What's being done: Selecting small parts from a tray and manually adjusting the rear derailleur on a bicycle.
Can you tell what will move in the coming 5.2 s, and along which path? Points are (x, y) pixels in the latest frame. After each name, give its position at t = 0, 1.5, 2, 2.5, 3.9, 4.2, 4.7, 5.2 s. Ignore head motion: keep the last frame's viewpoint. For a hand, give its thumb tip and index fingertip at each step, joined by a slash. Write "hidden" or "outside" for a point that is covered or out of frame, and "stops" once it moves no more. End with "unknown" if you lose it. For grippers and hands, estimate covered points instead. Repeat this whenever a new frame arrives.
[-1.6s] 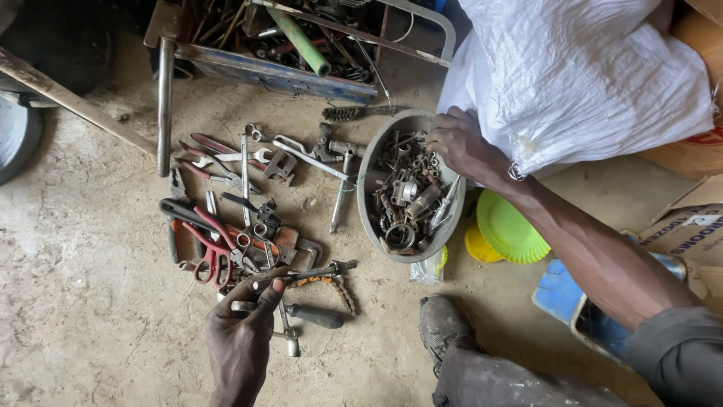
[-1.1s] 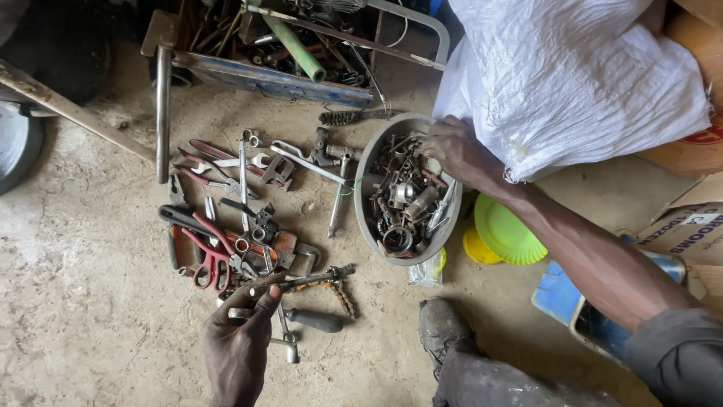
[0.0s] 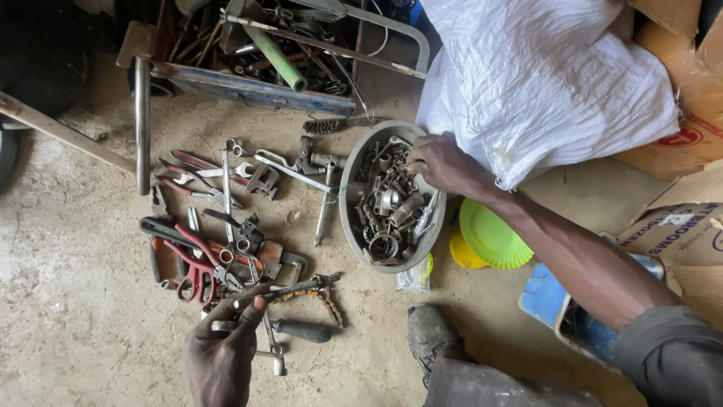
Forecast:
large tapered steel socket: (408, 208) (408, 208) (408, 208) (408, 208) (408, 208) (408, 208) (400, 181) (406, 181)
silver ring clamp: (389, 200) (392, 183) (400, 145) (388, 145) stops
right hand: (405, 167)/(409, 169) (392, 190)/(399, 172) (405, 158)/(405, 148) (397, 193)/(396, 183) (392, 181)/(399, 184) (413, 176)/(425, 177) (414, 177)/(419, 175) (405, 188)/(413, 187)

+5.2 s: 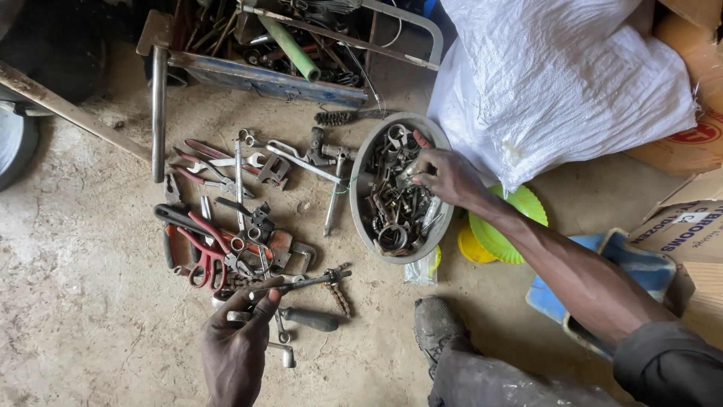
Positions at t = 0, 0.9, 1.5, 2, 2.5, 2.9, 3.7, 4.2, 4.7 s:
slim pointed silver tool: (432, 211) (432, 211) (432, 211) (432, 211) hidden hidden (421, 231) (448, 149) (446, 147)
right hand: (414, 178)/(422, 177) (418, 171)/(433, 174) (419, 168)/(432, 174) (423, 170)/(432, 174) (402, 177)/(417, 185) (399, 198)/(412, 202) (430, 228)/(421, 230) (426, 188)/(429, 187) (427, 170)/(436, 164)

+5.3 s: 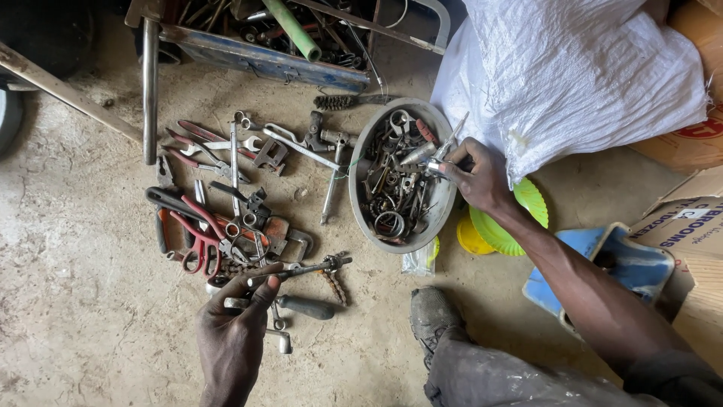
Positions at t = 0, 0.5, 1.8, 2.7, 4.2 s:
metal socket wrench with rod: (291, 272) (288, 272) (270, 304) (289, 277) (368, 244)
small silver metal sleeve: (434, 167) hidden (401, 198) (393, 196) (410, 202)
left hand: (276, 279)/(278, 266) (273, 279)/(276, 267) (253, 311)/(256, 297) (270, 283)/(275, 271) (417, 236)/(400, 209)
right hand: (441, 166)/(452, 166) (428, 189)/(433, 184) (412, 197)/(404, 185) (402, 205)/(403, 190) (425, 198)/(418, 189)

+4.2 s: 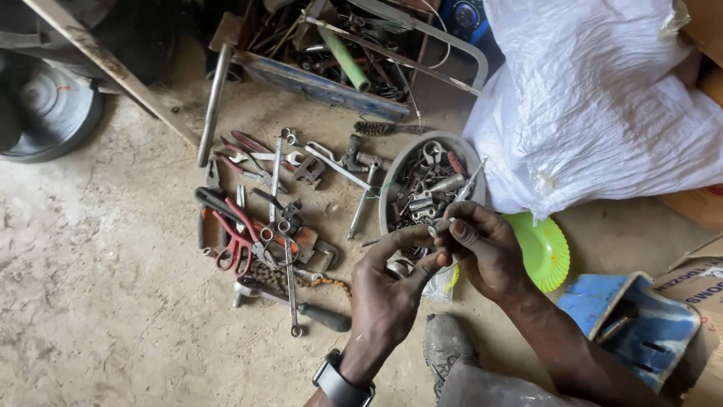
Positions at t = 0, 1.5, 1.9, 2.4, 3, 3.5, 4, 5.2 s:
small silver metal sleeve: (441, 227) outside hidden hidden hidden hidden hidden outside
right hand: (454, 225)/(447, 216) (327, 355)/(321, 330) unknown

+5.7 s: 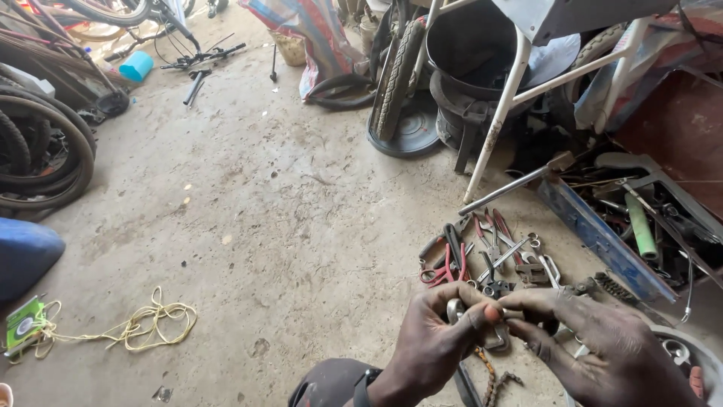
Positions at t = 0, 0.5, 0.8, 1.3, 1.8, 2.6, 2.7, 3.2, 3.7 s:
metal socket wrench with rod: (463, 317) (488, 375) (506, 367) stops
small silver metal sleeve: (511, 313) (551, 248) (561, 252) (527, 265) (505, 273) (492, 276) (492, 279) (487, 273) (491, 270)
left hand: (495, 311)/(494, 316) (528, 334)/(519, 350) (530, 265)/(528, 256) (515, 265)/(515, 257) (495, 272)/(495, 267) (483, 275)/(485, 269) (486, 277)/(486, 271) (474, 271)/(476, 264) (478, 270)/(476, 263)
right hand: (515, 333)/(502, 300) (553, 259)/(543, 250) (546, 260)/(549, 247) (516, 271)/(520, 248) (492, 281)/(500, 254) (495, 281)/(494, 272) (493, 283)/(489, 274) (489, 281)/(500, 259) (493, 281)/(515, 266)

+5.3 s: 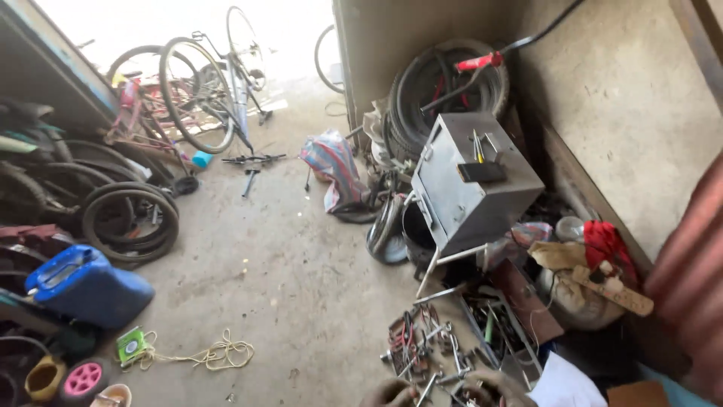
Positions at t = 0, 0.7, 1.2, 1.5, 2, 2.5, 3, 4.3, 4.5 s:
small silver metal sleeve: hidden (273, 244) (198, 204) (207, 150) (196, 70) (169, 37) (207, 22) outside outside
right hand: (477, 361)/(475, 354) (269, 252)/(271, 245) (180, 201)/(175, 188) (194, 147)/(199, 143) (196, 72)/(198, 78) (175, 40)/(174, 45) (214, 29)/(213, 35) outside outside

